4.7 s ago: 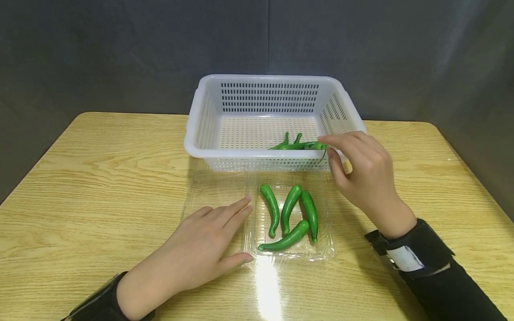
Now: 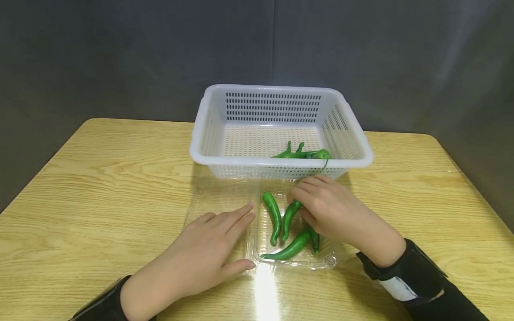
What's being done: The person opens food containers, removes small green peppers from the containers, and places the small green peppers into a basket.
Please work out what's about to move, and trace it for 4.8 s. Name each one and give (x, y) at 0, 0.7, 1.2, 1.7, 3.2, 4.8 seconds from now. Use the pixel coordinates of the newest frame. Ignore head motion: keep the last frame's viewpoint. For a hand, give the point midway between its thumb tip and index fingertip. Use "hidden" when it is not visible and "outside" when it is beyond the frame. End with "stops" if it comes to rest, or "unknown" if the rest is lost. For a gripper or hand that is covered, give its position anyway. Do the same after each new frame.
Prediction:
small green pepper: (289, 214) (283, 209) (302, 176) (315, 158) (326, 153) (323, 155)
right hand: (295, 205) (292, 197) (311, 172) (324, 159) (332, 154) (327, 155)

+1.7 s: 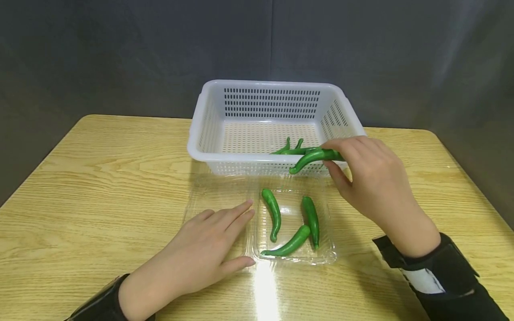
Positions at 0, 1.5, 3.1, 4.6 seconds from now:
small green pepper: (314, 155) (325, 150) stops
right hand: (323, 155) (331, 151) (326, 152) (290, 196)

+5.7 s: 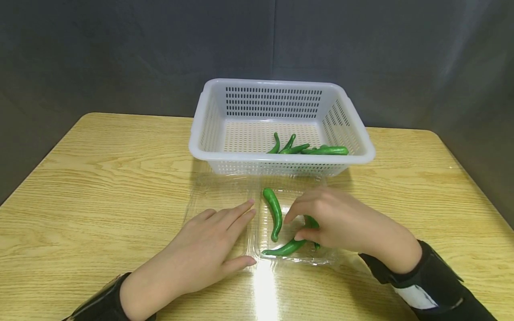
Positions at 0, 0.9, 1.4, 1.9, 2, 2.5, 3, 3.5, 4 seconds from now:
small green pepper: (292, 247) (291, 246) (291, 246) (289, 245) (289, 245) (289, 242) (290, 237) (291, 227) (284, 212)
right hand: (292, 228) (292, 242) (293, 242) (292, 243) (292, 242) (291, 238) (294, 232) (298, 224) (292, 211)

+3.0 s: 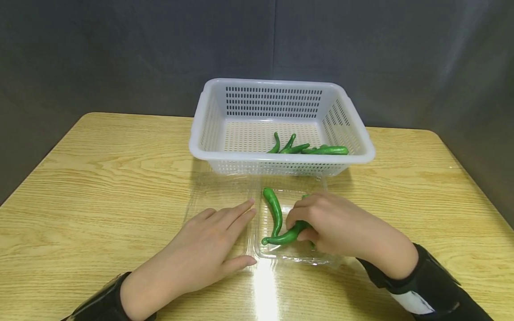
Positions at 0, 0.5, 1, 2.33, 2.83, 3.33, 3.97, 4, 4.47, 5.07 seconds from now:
small green pepper: (290, 236) (291, 226) (284, 211) (290, 177) (297, 166) (302, 163) (306, 158) (307, 159) (313, 154) (318, 147)
right hand: (294, 231) (298, 223) (292, 211) (298, 173) (305, 165) (309, 163) (314, 159) (314, 158) (319, 155) (327, 150)

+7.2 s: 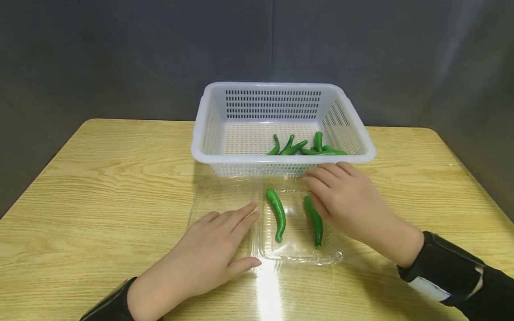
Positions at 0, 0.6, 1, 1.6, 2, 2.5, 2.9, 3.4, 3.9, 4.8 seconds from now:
small green pepper: (316, 220) (316, 220) (317, 240) (317, 245) (305, 229) (290, 209) (277, 191) (270, 179) (274, 166) (282, 147)
right hand: (304, 184) (302, 200) (305, 204) (307, 212) (296, 211) (293, 204) (287, 191) (283, 176) (284, 162) (289, 145)

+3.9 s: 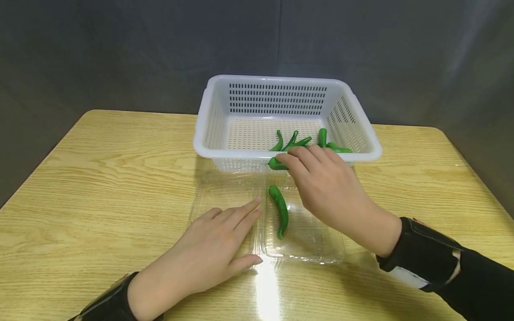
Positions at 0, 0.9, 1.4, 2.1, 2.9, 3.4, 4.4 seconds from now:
small green pepper: (278, 163) (286, 144) (290, 140) hidden hidden hidden hidden
right hand: (287, 159) (293, 142) (295, 138) (289, 146) (278, 193) (278, 208) (281, 204)

